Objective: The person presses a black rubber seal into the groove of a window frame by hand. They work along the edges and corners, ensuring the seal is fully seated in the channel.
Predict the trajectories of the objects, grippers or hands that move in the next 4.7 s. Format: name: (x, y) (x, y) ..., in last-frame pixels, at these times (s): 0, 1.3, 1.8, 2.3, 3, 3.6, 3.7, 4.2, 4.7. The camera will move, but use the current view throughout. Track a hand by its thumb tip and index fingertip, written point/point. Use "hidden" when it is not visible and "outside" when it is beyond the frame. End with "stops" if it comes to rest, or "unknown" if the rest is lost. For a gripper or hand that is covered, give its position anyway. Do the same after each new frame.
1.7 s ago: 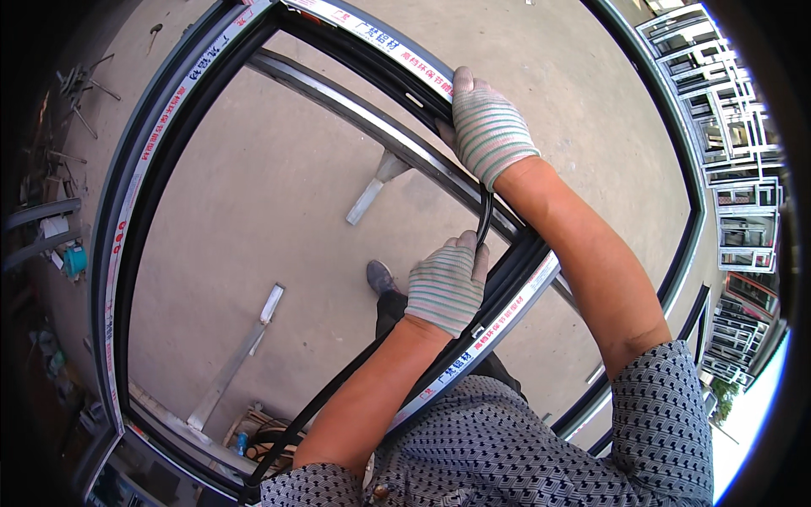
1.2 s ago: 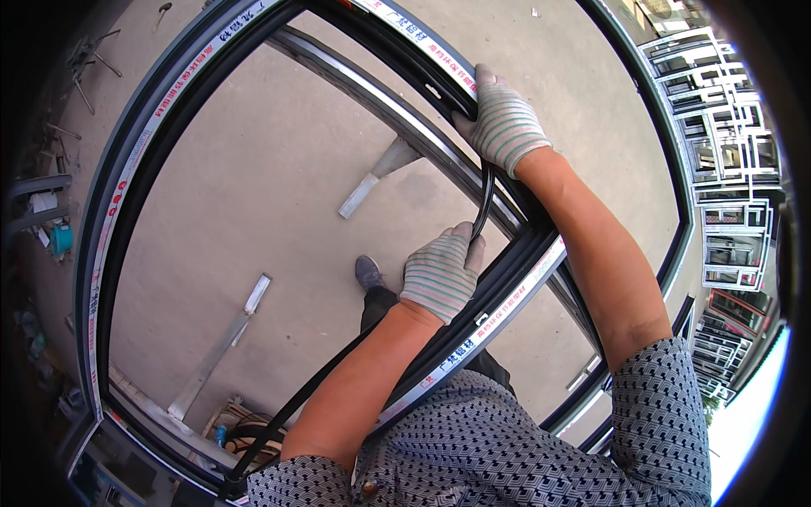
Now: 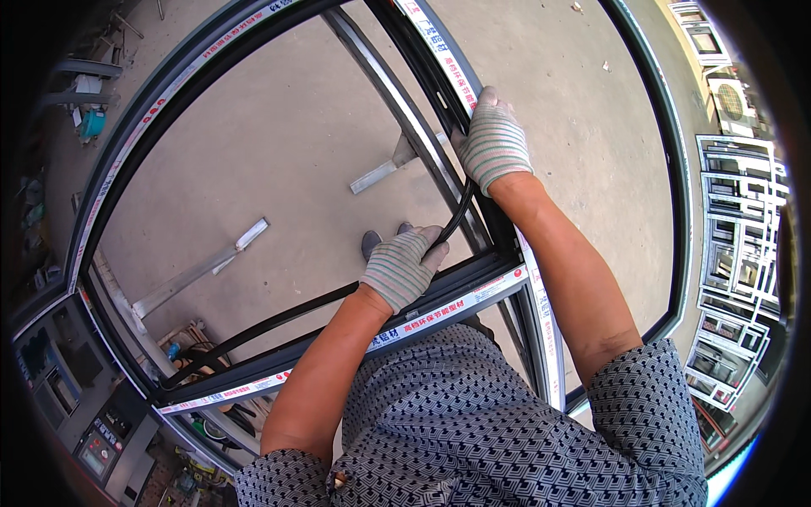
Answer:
black rubber seal strip: (454, 221) (471, 220) (465, 226) (461, 226) (467, 221) (446, 233) (443, 237) (419, 274) (434, 275)
right hand: (459, 131)/(486, 100) (450, 106)/(482, 85) (441, 99)/(472, 75) (434, 85)/(464, 61) (442, 93)/(470, 53) (478, 168)/(516, 126) (478, 168)/(517, 127) (479, 166)/(508, 132) (475, 154)/(506, 123)

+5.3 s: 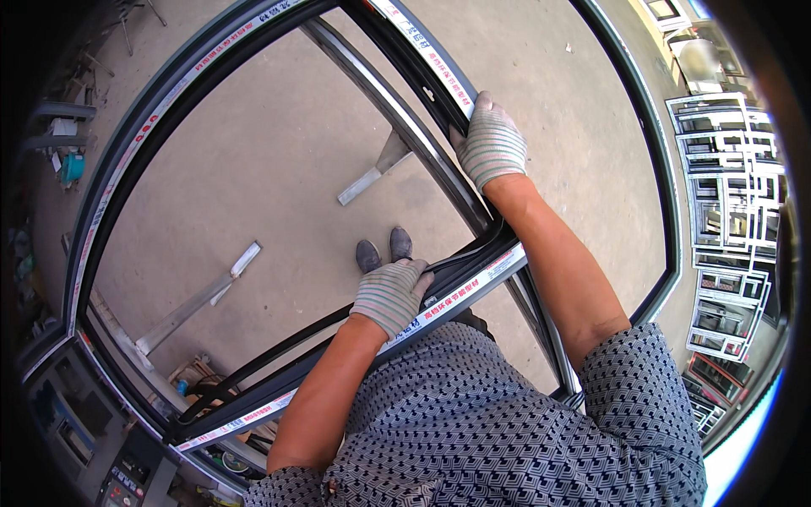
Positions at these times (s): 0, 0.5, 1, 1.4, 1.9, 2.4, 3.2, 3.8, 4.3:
left hand: (431, 276)/(422, 266) (434, 272)/(425, 263) (436, 273)/(425, 260) (437, 272)/(428, 260) (438, 271)/(430, 260) (436, 272)/(426, 258) (437, 268)/(426, 256) (438, 264)/(424, 255) (442, 262)/(430, 250)
right hand: (456, 127)/(483, 103) (467, 144)/(494, 105) (486, 181)/(515, 145) (483, 171)/(513, 138) (477, 160)/(505, 131) (462, 139)/(489, 113) (497, 206)/(525, 169) (491, 195)/(515, 164) (485, 180)/(510, 158)

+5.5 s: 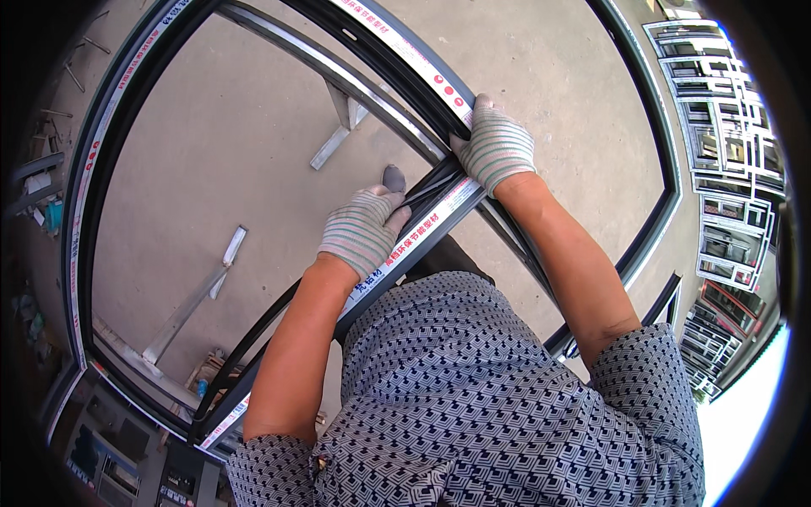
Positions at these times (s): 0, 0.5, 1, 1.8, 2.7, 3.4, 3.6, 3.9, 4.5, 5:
black rubber seal strip: (421, 193) (367, 239) (366, 246) (391, 232) (418, 202) (421, 201) (436, 191) (446, 182) (445, 181) (453, 177)
left hand: (407, 210)/(399, 198) (343, 266)/(340, 254) (343, 266)/(345, 254) (373, 251)/(369, 247) (406, 213)/(397, 211) (412, 210)/(402, 208) (429, 202)/(412, 202) (436, 188)/(422, 189) (437, 187)/(423, 186) (442, 181)/(436, 179)
right hand: (457, 137)/(481, 114) (458, 133)/(482, 112) (454, 136)/(481, 104) (504, 166)/(514, 145) stops

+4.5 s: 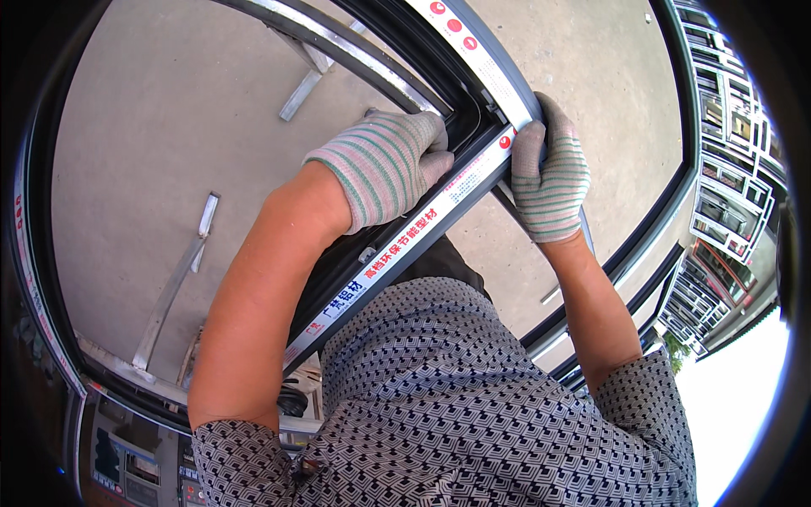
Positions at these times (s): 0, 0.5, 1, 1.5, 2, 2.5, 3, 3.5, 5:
left hand: (448, 154)/(426, 149) (455, 146)/(445, 141) (459, 141)/(447, 141) (455, 148)/(446, 145) (430, 159)/(422, 152) (439, 155)/(432, 152) (454, 149)/(448, 144) (459, 147)/(453, 144) (438, 166)/(433, 155)

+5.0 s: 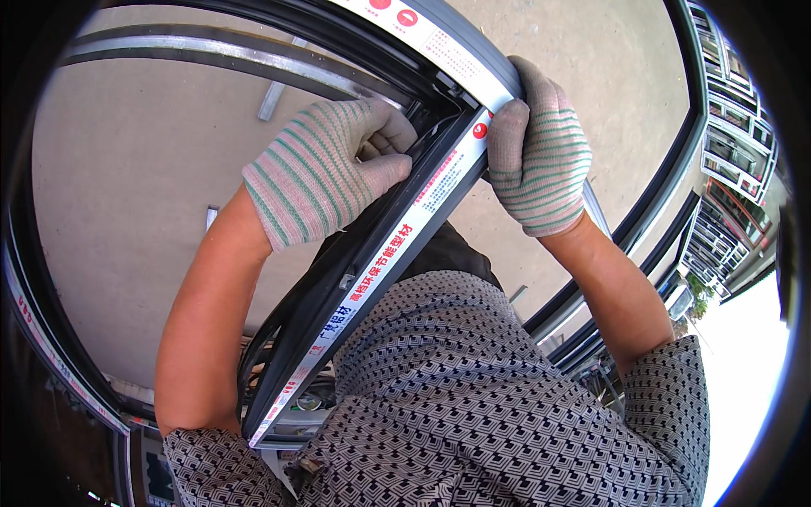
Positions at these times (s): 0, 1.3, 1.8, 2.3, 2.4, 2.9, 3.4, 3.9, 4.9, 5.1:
black rubber seal strip: (421, 144) (421, 143) (415, 146) (424, 136) (426, 134) (419, 144) (414, 145) (379, 146) (294, 268) (314, 256)
aluminium window frame with printed tape: (400, 236) (393, 246) (389, 247) (397, 236) (400, 233) (425, 200) (427, 189) (395, 183) (409, 165) (442, 155)
left hand: (408, 162)/(402, 148) (398, 159)/(390, 154) (395, 166)/(392, 157) (406, 153)/(399, 143) (408, 151)/(401, 142) (413, 165)/(392, 147) (438, 216)/(390, 157) (409, 203)/(359, 177) (419, 187)/(370, 151) (445, 175)/(398, 138)
right hand: (510, 102)/(522, 62) (502, 103)/(515, 61) (501, 105)/(518, 61) (507, 101)/(518, 60) (508, 102)/(519, 61) (506, 101)/(517, 61) (497, 106)/(513, 63) (452, 114)/(477, 69) (447, 101)/(460, 67) (475, 92)/(481, 64)

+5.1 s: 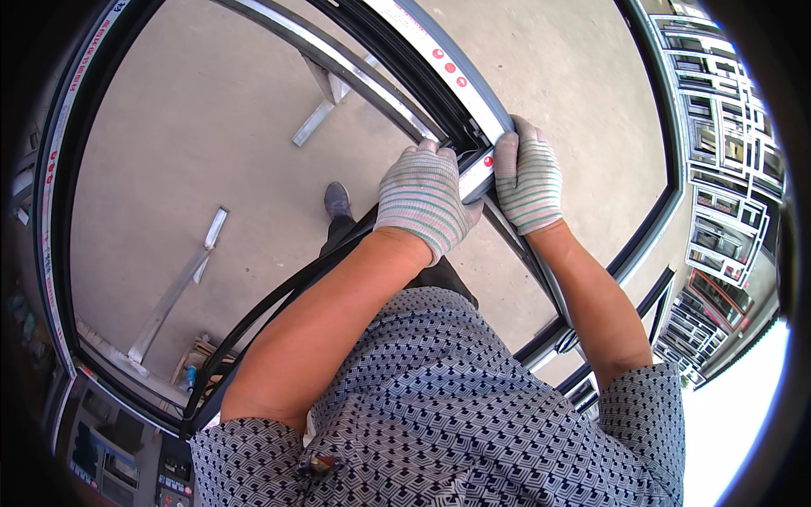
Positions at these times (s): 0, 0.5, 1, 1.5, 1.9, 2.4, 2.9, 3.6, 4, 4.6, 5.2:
black rubber seal strip: (345, 245) (377, 227) (493, 159) (495, 159) (490, 161) (494, 160) (489, 167) (495, 152) stops
aluminium window frame with printed tape: (473, 181) (493, 180) (499, 182) (501, 183) (494, 182) (495, 183) (493, 186) (444, 235) (442, 230) (441, 232) (436, 236)
left hand: (472, 198)/(441, 163) (492, 196)/(462, 162) (500, 195)/(476, 160) (501, 198)/(479, 157) (500, 198)/(480, 154) (501, 193)/(483, 153) (498, 194)/(488, 151) (494, 158)/(480, 148) (499, 153)/(484, 152) (494, 149)/(480, 148) (491, 146)/(475, 146)
right hand: (506, 136)/(512, 120) (525, 135)/(527, 121) (528, 139)/(531, 125) (530, 140)/(533, 127) (526, 136)/(532, 123) (520, 148)/(527, 126) (520, 153)/(528, 134) (521, 147)/(528, 129) (527, 140)/(530, 126) stops

